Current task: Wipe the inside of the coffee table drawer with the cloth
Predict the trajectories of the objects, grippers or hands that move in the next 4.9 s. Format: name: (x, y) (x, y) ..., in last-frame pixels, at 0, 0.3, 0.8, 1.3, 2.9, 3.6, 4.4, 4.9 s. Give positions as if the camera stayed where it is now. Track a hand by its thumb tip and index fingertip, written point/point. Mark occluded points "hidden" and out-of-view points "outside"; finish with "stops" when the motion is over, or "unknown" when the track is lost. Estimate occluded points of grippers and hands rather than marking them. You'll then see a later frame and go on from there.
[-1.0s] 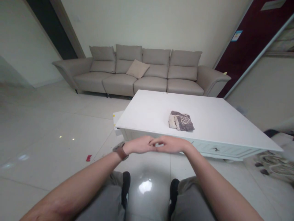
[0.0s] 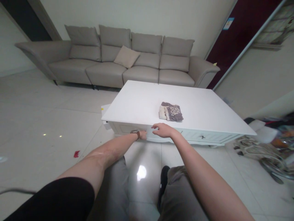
white-fronted wooden drawer: (146, 133) (147, 133) (144, 134) (144, 134) (143, 137) (144, 142) (141, 148) (143, 146)
right hand: (154, 132)/(151, 129) (158, 134)/(155, 130) (160, 136)/(157, 133) (155, 136)/(152, 133) (160, 149)/(158, 145) (159, 154)/(157, 151) (159, 173)/(155, 168) (139, 177)/(142, 169)

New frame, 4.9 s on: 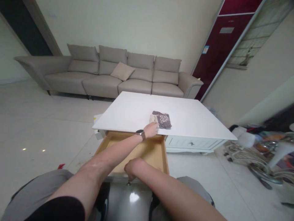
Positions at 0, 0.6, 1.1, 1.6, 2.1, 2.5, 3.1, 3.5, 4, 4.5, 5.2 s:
brown and cream patterned cloth: (161, 120) (157, 127) (137, 126) (134, 130) (130, 125) (130, 128) (133, 127) (131, 132) (128, 129) (126, 131) (126, 133)
left hand: (157, 131)/(160, 127) (159, 133)/(160, 130) (128, 124)/(132, 121) (127, 125)/(131, 126) (130, 122)/(133, 125) (128, 129)/(132, 124) (127, 123)/(129, 121) (131, 128)/(132, 125) (125, 124)/(126, 124) unknown
right hand: (127, 187)/(130, 178) (134, 173)/(129, 166) (152, 129)/(153, 126) (136, 128)/(137, 123) (130, 134)/(128, 126) (129, 133)/(133, 118) (143, 120)/(142, 120) (138, 125)/(134, 120) (139, 129)/(131, 122) (128, 144)/(122, 131) (130, 141)/(121, 128)

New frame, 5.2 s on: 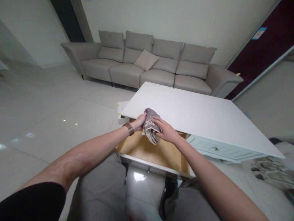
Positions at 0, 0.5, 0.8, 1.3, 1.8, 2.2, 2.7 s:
brown and cream patterned cloth: (152, 125) (155, 122) (155, 122) (156, 122) (154, 123) (155, 131) (157, 134)
left hand: (149, 113)/(153, 115) (156, 121)/(158, 118) (155, 124)/(157, 117) unknown
right hand: (157, 133)/(150, 119) (157, 132)/(155, 116) (160, 130)/(155, 116) (161, 127)/(155, 117) (159, 133)/(152, 120) (162, 129)/(162, 118) (161, 130)/(159, 126)

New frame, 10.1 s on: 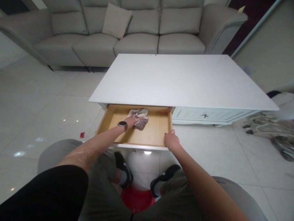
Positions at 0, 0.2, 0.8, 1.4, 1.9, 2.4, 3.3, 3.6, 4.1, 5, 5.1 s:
brown and cream patterned cloth: (139, 119) (122, 117) (153, 119) (161, 131) (160, 130) (121, 118) (157, 119) (129, 116) (118, 129) (161, 129) (160, 128)
left hand: (134, 125)/(142, 118) (120, 126)/(126, 115) (152, 127)/(159, 116) (162, 144)/(166, 134) (164, 142)/(165, 133) (126, 120)/(125, 114) (162, 123)/(162, 117) (133, 119)/(133, 114) (122, 137)/(123, 127) (167, 143)/(167, 133) (165, 139)/(166, 130)

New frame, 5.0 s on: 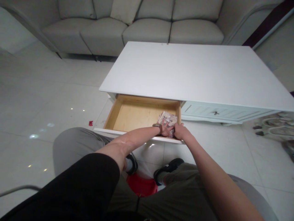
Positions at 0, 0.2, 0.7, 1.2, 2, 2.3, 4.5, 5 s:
brown and cream patterned cloth: (168, 123) (167, 122) (139, 110) (147, 111) (146, 122) (125, 119) (176, 110) hidden
left hand: (173, 137)/(173, 128) (172, 133)/(172, 125) (145, 113)/(143, 108) (154, 114)/(151, 108) (148, 131)/(150, 122) (127, 126)/(129, 118) (184, 113)/(183, 106) unknown
right hand: (174, 131)/(175, 128) (173, 131)/(174, 127) (177, 130)/(175, 128) (175, 131)/(174, 129) (176, 132)/(175, 130) (176, 132)/(175, 130) (176, 140)/(174, 135) (187, 125)/(188, 124)

